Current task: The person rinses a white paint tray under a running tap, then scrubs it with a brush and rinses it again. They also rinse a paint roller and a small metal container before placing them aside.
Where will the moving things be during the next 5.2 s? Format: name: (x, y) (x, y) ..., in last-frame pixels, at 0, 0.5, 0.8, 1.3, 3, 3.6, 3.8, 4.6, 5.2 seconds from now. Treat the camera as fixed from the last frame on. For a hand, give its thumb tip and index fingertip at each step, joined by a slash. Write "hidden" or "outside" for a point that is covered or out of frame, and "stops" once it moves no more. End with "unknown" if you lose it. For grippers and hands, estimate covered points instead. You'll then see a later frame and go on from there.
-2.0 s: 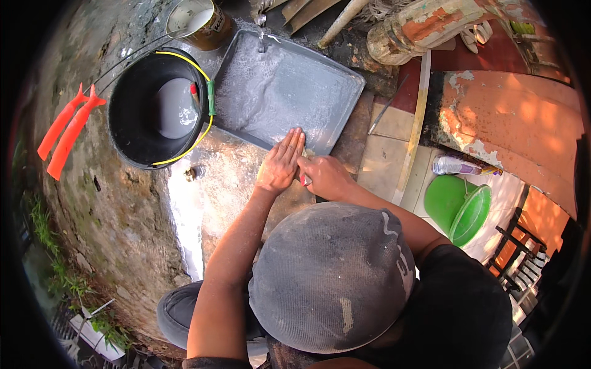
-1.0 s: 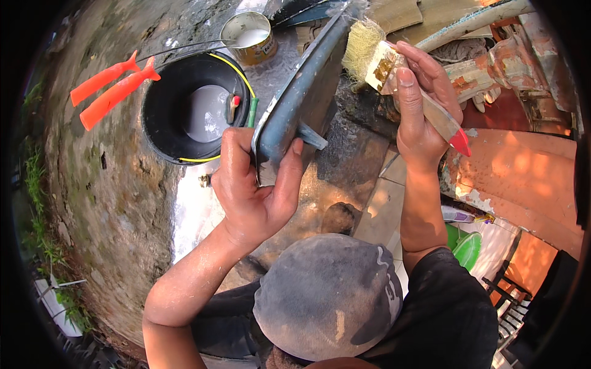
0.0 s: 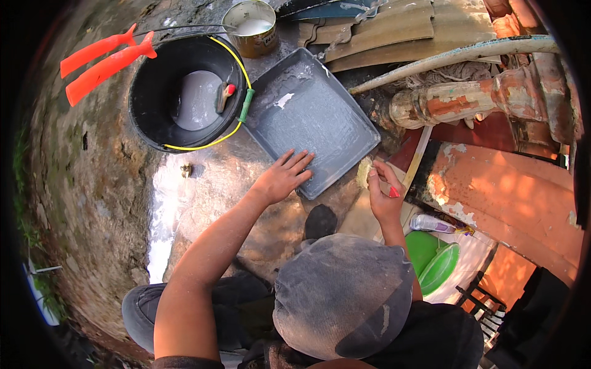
gray plastic paint tray: (311, 123) (311, 123) (311, 122) (309, 139) (323, 118) (305, 124) (306, 128) (357, 152) (453, 237)
red-tipped brush with yellow bristles: (377, 179) (306, 73) (278, 115) (366, 143) (370, 162) (347, 86) (360, 126) (454, 110) hidden
left hand: (297, 185)/(310, 171) (277, 167)/(293, 142) (272, 168)/(269, 143) (286, 165)/(291, 172) (287, 150)/(289, 154) (274, 148)/(267, 149) (276, 152)/(275, 152) (264, 175)/(297, 192) outside/(299, 340)
right hand: (374, 172)/(376, 162) (301, 80)/(302, 73) (275, 113)/(271, 105) (365, 140)/(363, 127) (366, 158)/(369, 151) (341, 81)/(347, 78) (349, 114)/(346, 106) (435, 27)/(456, 77) unknown

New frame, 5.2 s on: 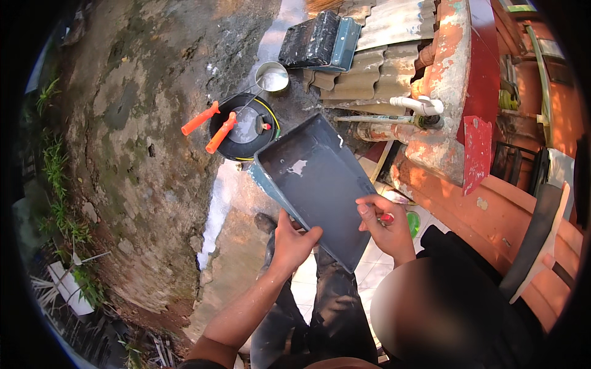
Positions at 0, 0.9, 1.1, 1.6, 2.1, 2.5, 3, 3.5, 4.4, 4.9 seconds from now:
gray plastic paint tray: (320, 189) (358, 29) (342, 35) (303, 46) stops
red-tipped brush with yellow bristles: (384, 218) (331, 40) (323, 50) (287, 62) (273, 88) stops
red-tipped brush with blue-gray bristles: (262, 126) (262, 126) (262, 126) (262, 126) (261, 125) (257, 122) (322, 118) (318, 120) (319, 126) (276, 68)
left hand: (317, 226)/(301, 210) (326, 229)/(314, 217) (322, 217)/(310, 209) (320, 217)/(313, 212) (312, 213)/(307, 210) (309, 213)/(306, 210) (310, 211)/(310, 209) (310, 209)/(313, 209) (308, 204)/(314, 204) (301, 202)/(307, 203)
right hand: (360, 205)/(359, 205) (324, 22)/(335, 15) (318, 27)/(323, 27) (281, 48)/(293, 52) (263, 124)/(263, 116) (272, 125)/(259, 106) (321, 115)/(329, 106) (317, 106)/(317, 94) (310, 106)/(312, 109) (277, 66)/(279, 65)

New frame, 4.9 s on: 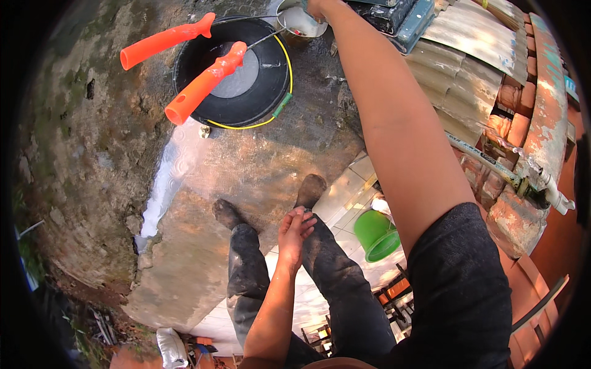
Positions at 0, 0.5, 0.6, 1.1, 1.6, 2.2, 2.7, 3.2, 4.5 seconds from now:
gold metal can: (301, 21) (297, 21) (295, 19) (307, 18) (331, 83) (319, 122) (346, 107) (377, 114) (329, 74)
orange-handled paint roller frame: (168, 40) (168, 40) (168, 40) (303, 135) (434, 208) (465, 76) (346, 42) outside (356, 214)
orange-handled paint roller frame: (207, 82) (207, 82) (207, 82) (321, 116) (458, 180) (475, 74) (354, 31) outside (376, 206)
left hand: (299, 210)/(303, 209) (260, 219)/(267, 217) (246, 218)/(256, 215) (257, 215)/(268, 212) (283, 214)/(290, 211) (309, 124)/(309, 136) (359, 132)/(368, 141) (395, 150)/(402, 164) (317, 225)/(310, 221)
right hand: (307, 7)/(309, 7) (272, 13)/(295, 8) (271, 18)/(289, 14) (298, 32)/(296, 22) (338, 108)/(329, 92) (329, 125)/(325, 116) (351, 76)/(346, 83) (382, 68)/(376, 79) (321, 97)/(324, 80)

